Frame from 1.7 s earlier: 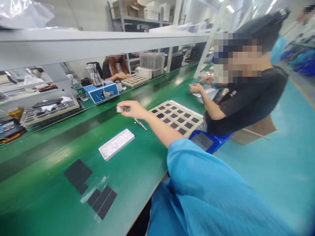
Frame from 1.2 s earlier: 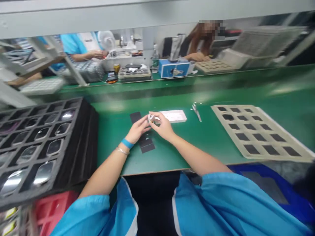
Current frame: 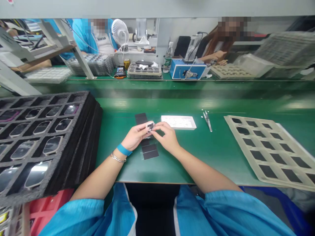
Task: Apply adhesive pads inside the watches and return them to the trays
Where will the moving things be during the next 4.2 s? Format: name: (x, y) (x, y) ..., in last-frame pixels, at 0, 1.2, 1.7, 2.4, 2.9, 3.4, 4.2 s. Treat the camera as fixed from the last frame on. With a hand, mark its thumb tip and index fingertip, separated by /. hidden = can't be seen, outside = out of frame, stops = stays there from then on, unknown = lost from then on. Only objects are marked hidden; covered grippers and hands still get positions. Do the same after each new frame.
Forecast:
left hand: (151, 128)/(153, 122) (154, 132)/(152, 123) (151, 128)/(149, 123) (150, 128)/(147, 121) (151, 134)/(147, 120) (151, 132)/(144, 123) (148, 128)/(145, 122)
right hand: (152, 131)/(152, 132) (151, 134)/(151, 135) (177, 103)/(177, 106) (167, 104)/(164, 101) (156, 129)/(155, 128) (150, 133)/(152, 126) (153, 129)/(154, 123)

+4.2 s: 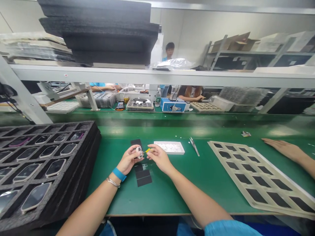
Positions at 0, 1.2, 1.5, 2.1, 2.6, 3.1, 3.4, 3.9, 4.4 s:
silver smartwatch with yellow battery: (139, 151) (143, 161) (135, 156) (138, 159) (140, 161) (141, 162) (141, 161) (143, 162) (141, 156)
left hand: (142, 152)/(140, 147) (147, 158)/(146, 156) (138, 154)/(138, 152) (139, 157)/(139, 156) (143, 157)/(142, 156) (143, 158)/(143, 157) (143, 158)/(142, 156) (146, 161)/(147, 157) (144, 156)/(145, 151)
right hand: (146, 153)/(148, 148) (147, 153)/(143, 148) (143, 162)/(143, 163) (142, 165)/(143, 167) (142, 160)/(146, 158) (141, 161)/(146, 157) (144, 160)/(145, 157) (145, 154)/(144, 155) (143, 158)/(142, 151)

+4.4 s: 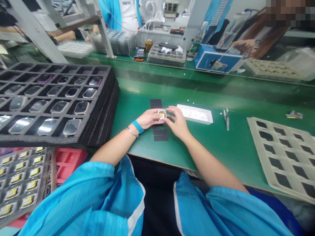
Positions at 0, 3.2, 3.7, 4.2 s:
purple smartwatch with yellow battery: (294, 115) hidden (159, 115) (155, 119)
left hand: (166, 116)/(167, 112) (152, 150)/(149, 133) (170, 116)/(171, 102) (164, 117)/(166, 110)

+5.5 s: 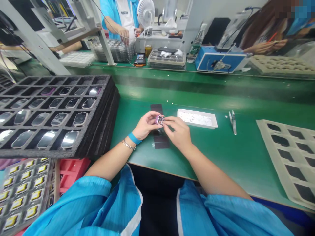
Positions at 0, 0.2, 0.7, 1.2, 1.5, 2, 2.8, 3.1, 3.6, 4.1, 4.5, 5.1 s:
purple smartwatch with yellow battery: (160, 120) (159, 121) (161, 121) (163, 121) (163, 122) (161, 120) (156, 119) (160, 123) (162, 127) (153, 124) (153, 125) (156, 128)
left hand: (163, 127)/(159, 116) (163, 128)/(158, 116) (164, 128)/(159, 116) (165, 126)/(162, 115) (167, 130)/(163, 117) (163, 125)/(161, 114) (157, 121)/(156, 113) (160, 124)/(161, 116) (164, 124)/(164, 122) (155, 123)/(156, 121) (154, 123)/(156, 121) (159, 125)/(159, 124)
right hand: (165, 123)/(161, 124) (164, 124)/(161, 124) (169, 121)/(166, 124) (172, 116)/(171, 115) (167, 119)/(165, 122) (167, 118)/(167, 116) (168, 118)/(168, 115) (167, 120)/(166, 115) (163, 120)/(160, 114) (159, 131)/(158, 132) (159, 130)/(159, 132) (157, 128)/(162, 125)

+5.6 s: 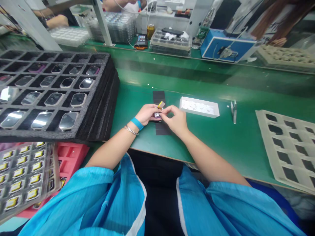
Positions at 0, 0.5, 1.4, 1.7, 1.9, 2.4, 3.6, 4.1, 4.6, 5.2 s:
purple smartwatch with yellow battery: (158, 114) (161, 115) (159, 109) (160, 108) (160, 109) (163, 112) (120, 145) (54, 164) (47, 182) (22, 166)
left hand: (161, 111)/(162, 109) (162, 113)/(164, 111) (163, 111)/(164, 105) (166, 109)/(166, 106) (166, 110)/(164, 106) (167, 114)/(165, 111) (119, 145)/(123, 131) (70, 163)/(32, 158) (63, 179)/(32, 183) (47, 161)/(8, 170)
right hand: (161, 113)/(163, 114) (165, 107)/(164, 107) (161, 113)/(160, 104) (160, 112)/(159, 102) (158, 113)/(158, 102) (156, 117)/(156, 104) (149, 137)/(143, 124) (149, 153)/(134, 150) (149, 147)/(132, 148) (148, 148)/(132, 149)

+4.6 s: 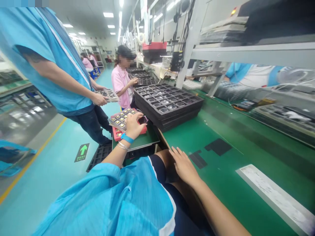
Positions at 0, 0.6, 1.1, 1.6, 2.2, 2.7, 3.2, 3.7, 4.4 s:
purple smartwatch with yellow battery: (143, 120) (145, 111) (160, 85) (156, 86) (158, 85) (164, 91) stops
left hand: (144, 124)/(142, 116) (147, 115)/(144, 109) (164, 90)/(160, 83) (158, 89)/(156, 85) (159, 89)/(156, 84) (164, 94)/(162, 90) stops

